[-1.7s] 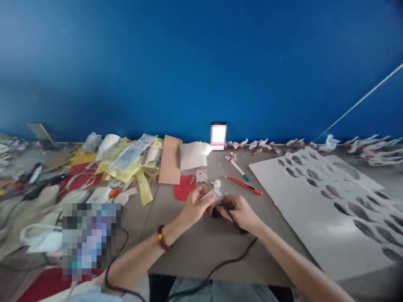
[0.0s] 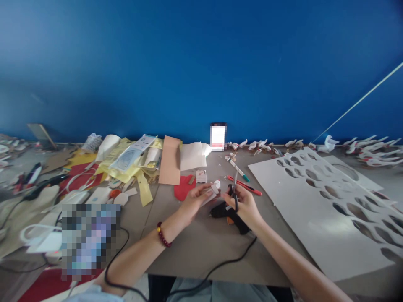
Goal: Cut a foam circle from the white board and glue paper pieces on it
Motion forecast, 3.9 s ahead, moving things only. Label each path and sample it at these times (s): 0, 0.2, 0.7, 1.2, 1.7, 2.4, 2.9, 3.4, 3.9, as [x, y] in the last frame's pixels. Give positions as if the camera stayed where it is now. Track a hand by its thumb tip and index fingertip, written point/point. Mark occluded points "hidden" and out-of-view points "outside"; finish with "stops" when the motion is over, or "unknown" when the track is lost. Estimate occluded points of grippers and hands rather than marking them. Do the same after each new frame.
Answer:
small brown and white paper piece: [218, 192] [221, 195] [225, 196] [225, 198] [223, 199] [219, 200] [217, 196] [215, 195] [215, 184]
white paper strip: [212, 190] [209, 194] [184, 172] [186, 175] [183, 166] [181, 162] stops
left hand: [214, 191]/[215, 185] [221, 199]/[218, 184] [182, 175]/[189, 168] [184, 171]/[185, 168] [180, 171]/[182, 169] [212, 200]/[217, 193] [210, 199]/[215, 198] [216, 198]/[219, 196] [205, 190]/[209, 191]

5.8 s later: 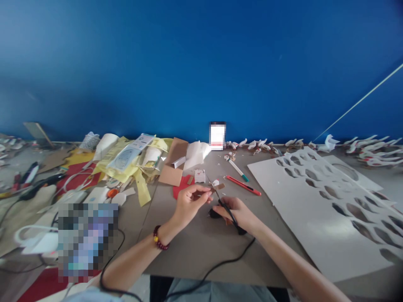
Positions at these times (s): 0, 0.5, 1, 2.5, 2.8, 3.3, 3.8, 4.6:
black-handled scissors: [220, 200] [221, 200] [220, 201] [208, 185] [206, 187] [208, 181] [221, 174] [219, 174]
small brown and white paper piece: [213, 189] [211, 188] [209, 192] [197, 181] [196, 182] [196, 181] [208, 181] [208, 182]
left hand: [210, 193]/[209, 191] [209, 192]/[209, 191] [204, 185]/[213, 182] [197, 185]/[198, 175] [200, 186]/[195, 175] [201, 182]/[199, 180] [205, 185]/[204, 181] [211, 189]/[210, 183]
right hand: [212, 209]/[222, 214] [212, 206]/[220, 214] [212, 207]/[219, 214] [212, 191]/[211, 188] [213, 192]/[211, 186] [214, 186]/[212, 182] [213, 182]/[217, 177] [209, 183]/[215, 178]

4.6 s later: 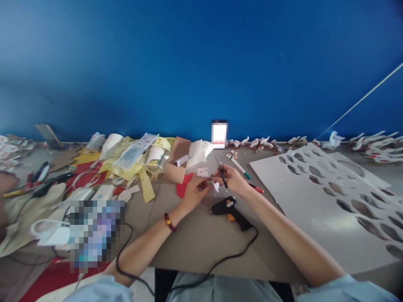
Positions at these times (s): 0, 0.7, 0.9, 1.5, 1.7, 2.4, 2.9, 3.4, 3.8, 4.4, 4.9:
black-handled scissors: [221, 171] [220, 173] [217, 174] [219, 172] [220, 172] [218, 176] [216, 176] [216, 179] [223, 172] [211, 188] [212, 192]
left hand: [213, 186]/[213, 181] [206, 180]/[205, 181] [203, 178]/[203, 179] [184, 165]/[182, 166] [184, 165]/[184, 164] [207, 185]/[210, 175] [210, 188]/[212, 182] [211, 190]/[212, 182] [206, 182]/[205, 178] [206, 180]/[205, 177] [204, 180]/[203, 176]
right hand: [212, 180]/[218, 175] [213, 181]/[217, 176] [214, 181]/[218, 178] [215, 180]/[218, 176] [214, 179]/[218, 176] [210, 186]/[216, 180] [211, 191]/[214, 184] [210, 192]/[213, 189] [213, 183]/[214, 177] [216, 187]/[212, 185] [213, 184]/[212, 188]

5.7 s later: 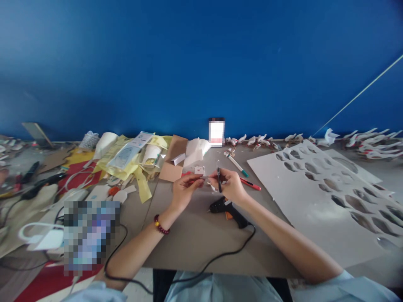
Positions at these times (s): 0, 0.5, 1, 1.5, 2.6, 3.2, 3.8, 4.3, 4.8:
black-handled scissors: [219, 176] [221, 178] [214, 174] [210, 184] [209, 181] [217, 173] [219, 172] [216, 176] [217, 172]
small brown and white paper piece: [207, 179] [206, 180] [200, 174] [199, 174] [199, 175] [200, 174] [208, 182] [211, 185] [209, 181]
left hand: [203, 181]/[201, 175] [204, 182]/[204, 178] [198, 175]/[196, 178] [196, 175]/[194, 176] [197, 175]/[195, 176] [198, 175]/[198, 176] [203, 189]/[209, 187] [209, 187]/[209, 185] [205, 182]/[203, 180]
right hand: [208, 180]/[211, 180] [206, 184]/[211, 182] [205, 184]/[213, 184] [203, 193]/[212, 195] [202, 189]/[213, 199] [209, 182]/[216, 183] [208, 181]/[214, 185] [214, 187]/[213, 187] [208, 183]/[213, 184]

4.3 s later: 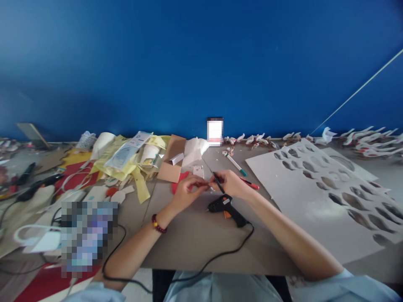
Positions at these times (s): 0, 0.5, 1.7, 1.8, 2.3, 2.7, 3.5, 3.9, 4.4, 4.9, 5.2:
black-handled scissors: [215, 175] [215, 172] [206, 185] [206, 185] [205, 184] [206, 183] [215, 171] [214, 172] [215, 173] [211, 185] [211, 185]
small brown and white paper piece: [210, 185] [207, 180] [199, 172] [199, 173] [199, 173] [199, 173] [208, 185] [206, 184] [204, 181] stops
left hand: [207, 187]/[207, 185] [203, 181]/[201, 180] [196, 177]/[194, 178] [197, 176]/[195, 178] [197, 176]/[195, 177] [198, 177]/[195, 176] [205, 188]/[208, 188] [207, 187]/[204, 189] [205, 183]/[202, 190] [202, 181]/[199, 186] [202, 182]/[200, 186]
right hand: [212, 186]/[211, 187] [206, 182]/[211, 183] [198, 192]/[208, 200] [198, 193]/[209, 201] [199, 192]/[211, 202] [199, 190]/[211, 201] [207, 181]/[212, 185] [204, 185]/[209, 184] [205, 179]/[209, 183] [209, 198]/[220, 198] [209, 199]/[220, 199]

